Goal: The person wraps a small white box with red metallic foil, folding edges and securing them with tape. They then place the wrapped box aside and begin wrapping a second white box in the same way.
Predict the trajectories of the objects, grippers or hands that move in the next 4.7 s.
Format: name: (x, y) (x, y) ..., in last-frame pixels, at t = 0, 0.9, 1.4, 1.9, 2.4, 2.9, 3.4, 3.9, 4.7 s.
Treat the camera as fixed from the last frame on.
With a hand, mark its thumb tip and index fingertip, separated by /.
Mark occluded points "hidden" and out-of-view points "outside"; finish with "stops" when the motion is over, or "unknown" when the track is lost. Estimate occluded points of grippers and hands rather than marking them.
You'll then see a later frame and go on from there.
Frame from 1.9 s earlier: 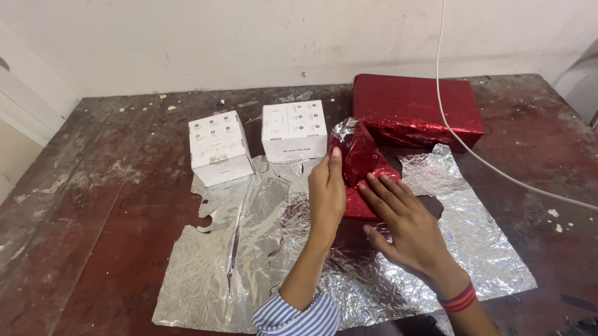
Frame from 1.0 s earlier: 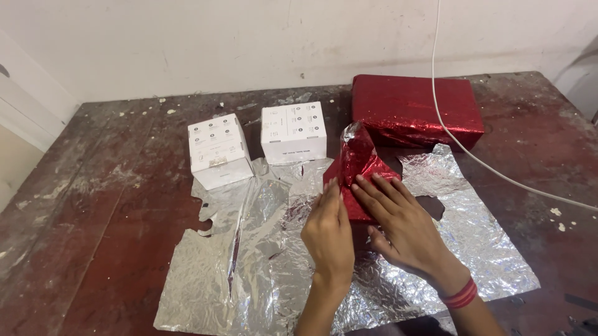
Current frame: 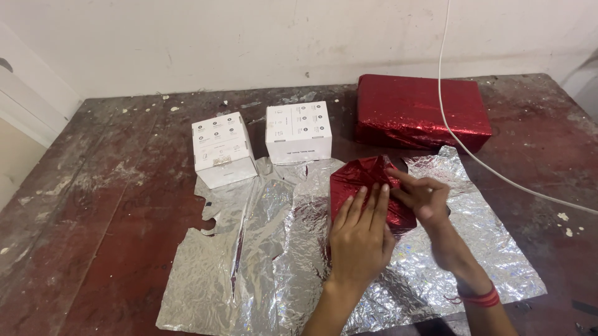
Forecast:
left hand: (381, 222)/(381, 188) (381, 226)/(381, 192) (380, 227)/(381, 192) (381, 226)/(378, 195) (382, 226)/(378, 196) (384, 226)/(381, 192) (383, 228)/(379, 200) (383, 232)/(389, 218) (366, 228)/(369, 212)
right hand: (427, 201)/(412, 181) (415, 158)/(411, 138) (405, 161)/(401, 154) (382, 186)/(381, 182) (372, 185)/(369, 167) (403, 195)/(408, 159) (390, 192)/(377, 181) (391, 197)/(383, 185) (399, 222)/(395, 215)

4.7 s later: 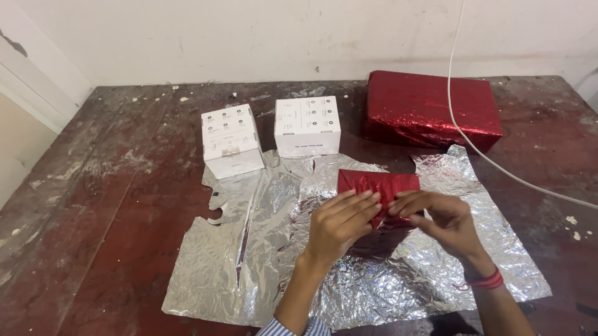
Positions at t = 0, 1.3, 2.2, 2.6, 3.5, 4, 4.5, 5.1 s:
small box wrapped in red foil: (377, 207) (378, 207) (379, 208) (378, 208) (378, 209) (378, 208) (379, 205) (376, 188)
left hand: (374, 225)/(378, 209) (370, 220)/(382, 191) (375, 201)/(376, 197) (375, 201)/(376, 196) (374, 201)/(376, 199) (371, 227)/(378, 211) (370, 230)/(382, 209) (365, 209)/(375, 186)
right hand: (408, 221)/(404, 213) (394, 211)/(387, 200) (382, 218)/(389, 198) (382, 210)/(387, 200) (398, 216)/(391, 198) (399, 219)/(388, 208) (391, 240)/(388, 216) (393, 227)/(412, 183)

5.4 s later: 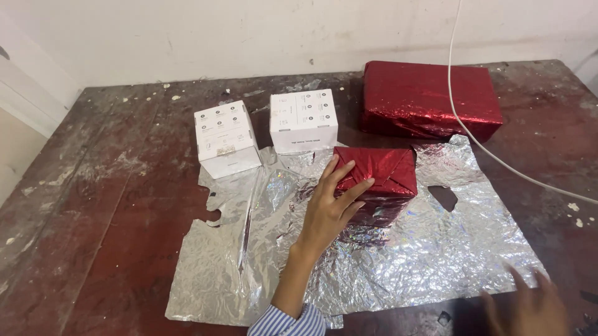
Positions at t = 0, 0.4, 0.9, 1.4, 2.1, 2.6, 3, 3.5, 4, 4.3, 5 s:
piece of black tape: hidden hidden hidden (453, 252) (395, 194) (377, 187) stops
right hand: (478, 290)/(504, 262) (515, 324)/(534, 304) (527, 329)/(536, 311) (468, 264)/(473, 246) (406, 197)/(406, 188) (390, 190)/(386, 181) (389, 193)/(385, 184) (392, 199)/(383, 187) (384, 204)/(383, 186) (379, 199)/(382, 187) (388, 179)/(393, 173)

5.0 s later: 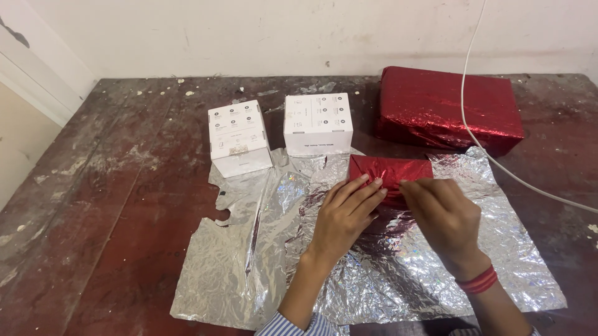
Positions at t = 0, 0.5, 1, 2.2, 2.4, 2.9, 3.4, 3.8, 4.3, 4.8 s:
small box wrapped in red foil: (390, 189) (390, 190) (390, 192) (388, 190) (388, 190) (389, 194) (389, 194) (389, 195) (384, 207) (417, 161)
piece of black tape: (390, 198) (390, 195) (389, 197) (394, 197) (394, 196) (405, 201) (405, 201) (405, 201) (405, 201) hidden
left hand: (372, 214)/(382, 191) (372, 215)/(383, 190) (373, 214)/(386, 188) (361, 211)/(388, 198) (357, 209)/(391, 199) (377, 223)/(383, 196) (393, 221)/(378, 194) (393, 220)/(381, 196) (365, 228)/(341, 194) (324, 207)/(302, 173)
right hand: (403, 190)/(409, 184) (400, 200)/(400, 192) (391, 215)/(397, 201) (414, 210)/(405, 192) (412, 212)/(401, 191) (414, 235)/(432, 171) (390, 232)/(426, 171) (392, 230)/(416, 177) (392, 243)/(423, 182) (398, 195)/(413, 172)

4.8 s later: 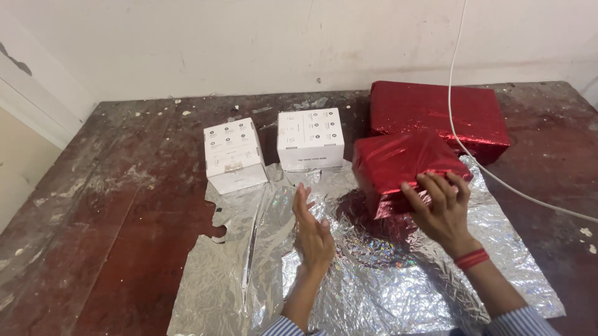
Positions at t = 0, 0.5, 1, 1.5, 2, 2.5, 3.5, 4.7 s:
small box wrapped in red foil: (407, 174) (430, 114) (430, 98) (428, 85) (440, 92) stops
white cardboard box: (310, 139) (310, 139) (310, 139) (310, 139) (310, 139) (310, 139) (309, 139) (365, 199)
silver and red foil sheet: (422, 265) (422, 265) (422, 265) (422, 265) (419, 263) (425, 282) stops
left hand: (319, 221)/(297, 188) (326, 217)/(306, 185) (332, 211)/(316, 185) (342, 210)/(331, 186) (353, 224)/(340, 200) (351, 236)/(345, 218) (346, 159)/(282, 145) (384, 250)/(330, 205)
right hand: (393, 207)/(405, 184) (421, 138)/(420, 117) (415, 131)/(415, 105) (416, 126)/(417, 91) (357, 232)/(360, 203) (365, 230)/(372, 217) (365, 230)/(372, 217) (410, 207)/(404, 192)

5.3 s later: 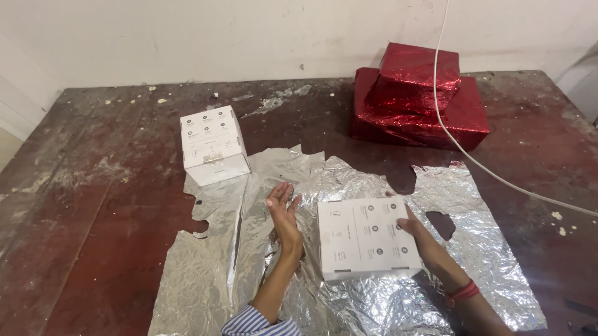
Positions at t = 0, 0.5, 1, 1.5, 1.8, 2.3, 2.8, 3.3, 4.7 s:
white cardboard box: (367, 237) (360, 233) (358, 232) (363, 234) (364, 234) (360, 232) (363, 233) (359, 233) (356, 230)
left hand: (266, 199)/(281, 184) (279, 197)/(299, 189) (304, 197)/(313, 210) (308, 198)/(317, 200) (297, 190)/(295, 183) (325, 168)/(313, 161) (328, 201)/(330, 197) (359, 255)/(343, 205) (374, 270)/(347, 213)
right hand: (404, 220)/(395, 200) (397, 215)/(390, 196) (404, 213)/(389, 204) (407, 217)/(406, 195) (393, 268)/(384, 226) (374, 274)/(365, 236) (375, 276)/(367, 236) (393, 246)/(380, 222) (399, 270)/(399, 236)

